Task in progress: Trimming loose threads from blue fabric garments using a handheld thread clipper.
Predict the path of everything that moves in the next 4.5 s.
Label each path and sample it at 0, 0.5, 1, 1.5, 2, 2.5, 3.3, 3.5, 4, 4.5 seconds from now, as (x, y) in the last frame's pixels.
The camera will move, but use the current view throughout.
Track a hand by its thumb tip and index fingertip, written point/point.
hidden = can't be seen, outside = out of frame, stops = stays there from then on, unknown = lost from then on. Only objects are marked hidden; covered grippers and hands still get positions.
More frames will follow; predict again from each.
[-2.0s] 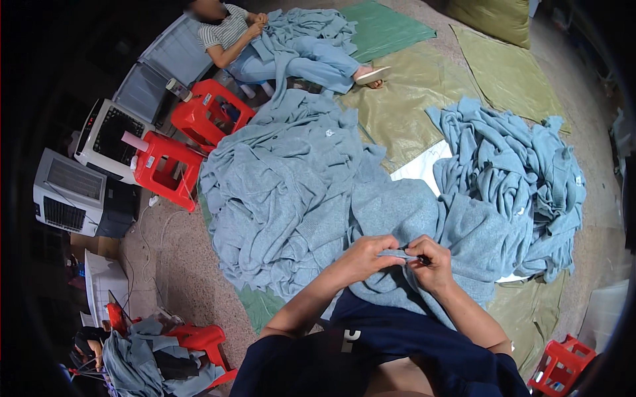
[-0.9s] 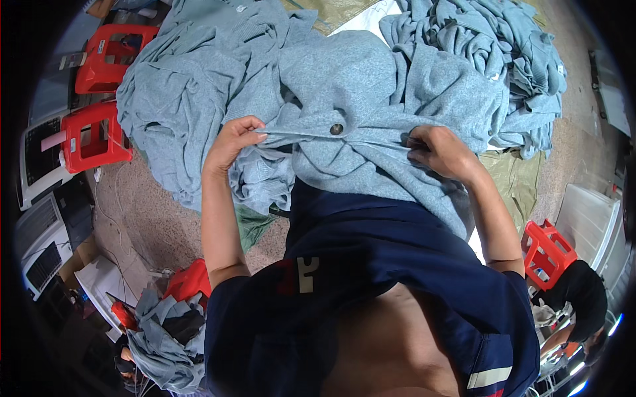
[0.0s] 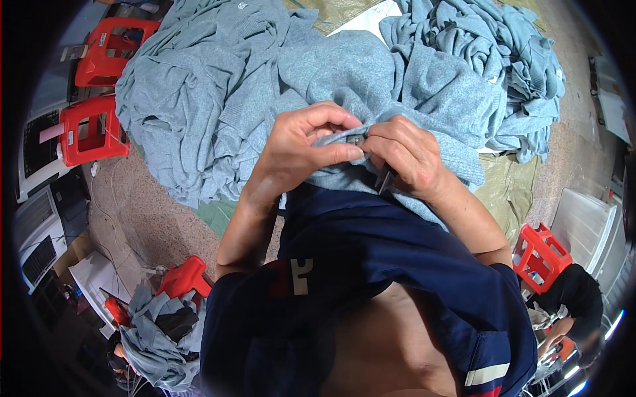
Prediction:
black thread clipper: (385, 180) (391, 144) (407, 146) (414, 180) (362, 169) (368, 150) (381, 131) (384, 128) (426, 130) (381, 194)
blue knit cardigan: (373, 104) (376, 97) (380, 112) (370, 112) (364, 112) (375, 109) (377, 108) (380, 107) (378, 118) (372, 129)
left hand: (357, 148)/(358, 127) (354, 146)/(345, 132) (288, 124)/(287, 117) (298, 113)/(297, 113) (342, 137)/(334, 120) (339, 149)/(331, 128) (341, 136)/(333, 126) (347, 138)/(336, 135) (271, 134)/(266, 135) (330, 130)/(334, 122)
right hand: (372, 151)/(370, 142) (368, 141)/(373, 131) (400, 152)/(401, 138) (390, 163)/(384, 145) (352, 144)/(354, 142) (350, 146)/(354, 138) (362, 132)/(369, 125) (360, 132)/(370, 122) (418, 133)/(417, 121) (362, 161)/(360, 153)

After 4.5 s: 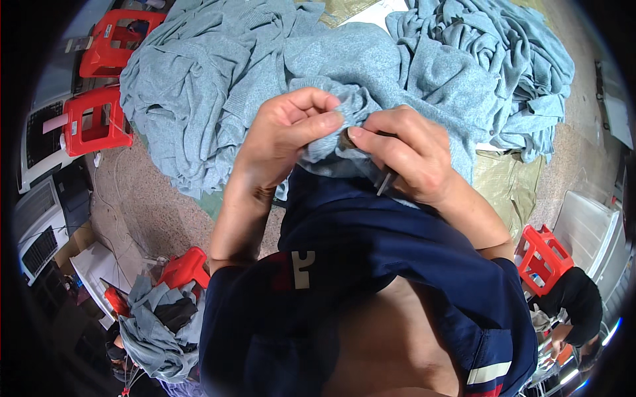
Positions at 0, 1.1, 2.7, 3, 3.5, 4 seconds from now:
black thread clipper: (386, 181) (399, 137) hidden hidden hidden hidden
blue knit cardigan: (376, 94) (335, 94) (531, 44) (510, 39) hidden hidden
blue knit cardigan: hidden hidden (226, 58) (221, 69) (238, 48) (319, 88)
left hand: (335, 115)/(339, 108) (360, 147)/(349, 127) (245, 59)/(236, 57) (324, 55)/(318, 48) outside (465, 157)/(470, 150)
right hand: (367, 146)/(365, 138) (369, 136)/(383, 129) (570, 77)/(569, 79) (404, 75)/(400, 69) (330, 60)/(329, 38) (486, 107)/(484, 87)

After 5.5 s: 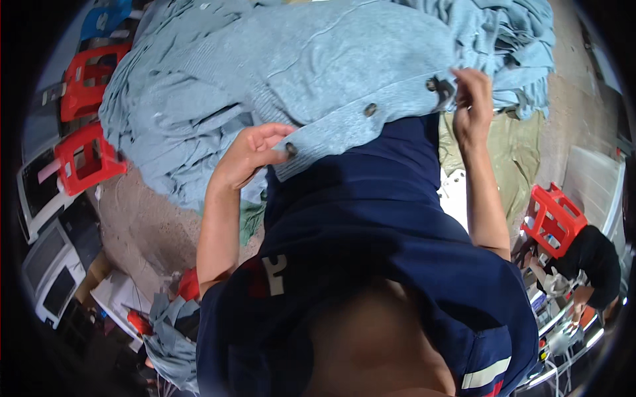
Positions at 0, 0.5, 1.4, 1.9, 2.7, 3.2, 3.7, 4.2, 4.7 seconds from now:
black thread clipper: hidden (349, 159) (466, 73) (499, 105) (601, 159) (587, 162) hidden (575, 142) hidden
blue knit cardigan: (328, 79) (342, 80) (357, 117) (373, 117) (389, 61) (403, 79) (362, 64) (375, 92) (343, 76)
left hand: (287, 159)/(299, 132) (262, 126)/(271, 104) (301, 205)/(318, 178) (360, 136)/(363, 110) (301, 118)/(300, 113) (312, 85)/(315, 76) outside (294, 74)/(281, 66) (273, 68)/(275, 67)
right hand: (463, 88)/(455, 71) (354, 163)/(338, 146) (451, 75)/(448, 74) (484, 91)/(485, 91) (593, 142)/(595, 133) (582, 149)/(585, 143) (619, 148)/(616, 138) (563, 142)/(560, 131) (314, 136)/(302, 133)

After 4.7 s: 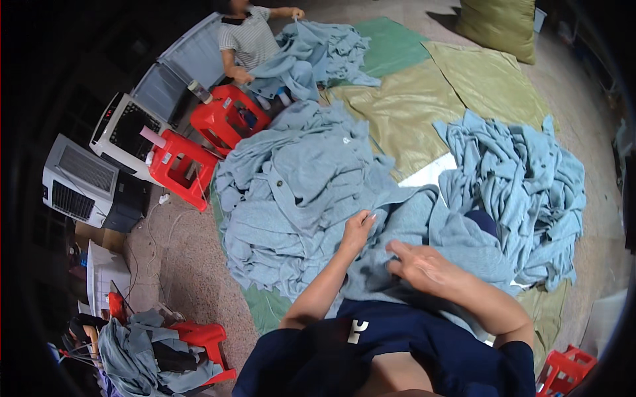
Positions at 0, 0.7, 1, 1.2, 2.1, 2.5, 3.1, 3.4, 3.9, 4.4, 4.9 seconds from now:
black thread clipper: hidden hidden hidden (434, 254) (425, 263) (435, 249) (445, 264) (459, 258) (447, 264) (440, 278) (430, 264)
blue knit cardigan: (422, 243) (408, 257) (417, 256) (418, 254) (427, 241) (426, 240) (420, 254) (413, 256) (413, 253) (425, 236) (423, 234)
left hand: (373, 220)/(373, 219) (377, 235)/(376, 234) (383, 234)/(382, 231) (398, 222)/(401, 219) (411, 254)/(410, 239) (411, 252)/(404, 241) (372, 250)/(372, 245) (350, 260)/(345, 256) (329, 243)/(334, 239) (418, 238)/(419, 238) (416, 260)/(415, 247)
right hand: (400, 275)/(392, 271) (432, 226)/(421, 218) (439, 222)/(431, 212) (435, 240)/(424, 231) (418, 251)/(419, 237) (418, 250)/(420, 240) (445, 268)/(445, 259) (454, 266)/(456, 257) (446, 274)/(447, 265) (435, 260)/(438, 250) (420, 255)/(425, 246)

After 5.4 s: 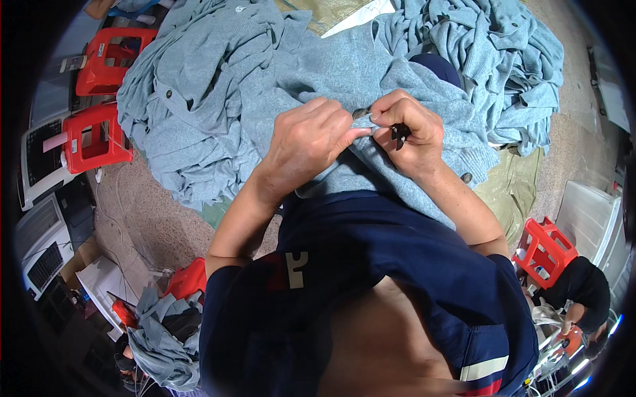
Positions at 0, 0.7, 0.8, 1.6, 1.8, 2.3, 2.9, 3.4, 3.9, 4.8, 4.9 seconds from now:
black thread clipper: (399, 134) (449, 123) (459, 116) (381, 163) (378, 141) (391, 135) (433, 130) (483, 144) (422, 154) (423, 131) (412, 123)
blue knit cardigan: (363, 99) (361, 125) (357, 124) (361, 105) (359, 104) (359, 102) (359, 121) (379, 122) (369, 110) (342, 95) (343, 95)
left hand: (358, 134)/(343, 126) (271, 128)/(268, 122) (272, 124)/(269, 120) (357, 136)/(353, 119) (358, 149)/(349, 130) (357, 144)/(338, 142) (297, 128)/(295, 117) (312, 126)/(314, 107) (388, 140)/(385, 121) (385, 139)/(374, 142) (381, 144)/(372, 143)
right hand: (373, 128)/(381, 124) (438, 126)/(429, 112) (447, 119)/(440, 103) (363, 137)/(368, 130) (350, 143)/(360, 123) (367, 133)/(377, 124) (427, 133)/(425, 118) (461, 133)/(456, 124) (395, 142)/(394, 134) (405, 128)/(404, 115) (405, 121)/(384, 102)

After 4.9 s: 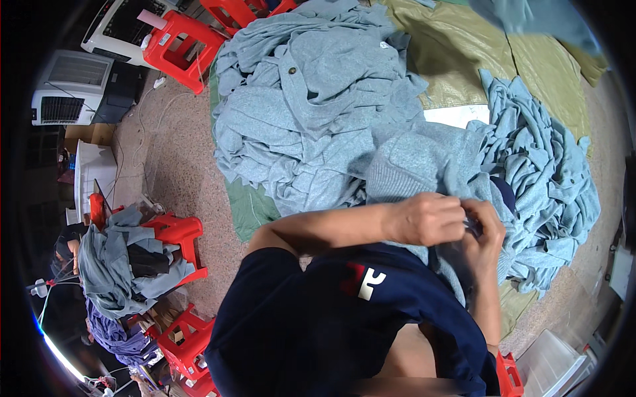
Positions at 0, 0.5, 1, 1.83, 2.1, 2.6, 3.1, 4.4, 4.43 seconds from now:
black thread clipper: (474, 228) (582, 256) (614, 265) (604, 213) hidden hidden hidden (532, 224) (532, 226)
blue knit cardigan: (437, 179) (528, 156) (556, 148) (549, 195) stops
blue knit cardigan: (333, 79) (337, 79) (373, 129) (541, 194) (522, 265) (469, 241) (446, 213) (456, 224) (458, 225)
left hand: (449, 232)/(445, 228) (317, 126)/(310, 120) (370, 168)/(356, 171) unknown

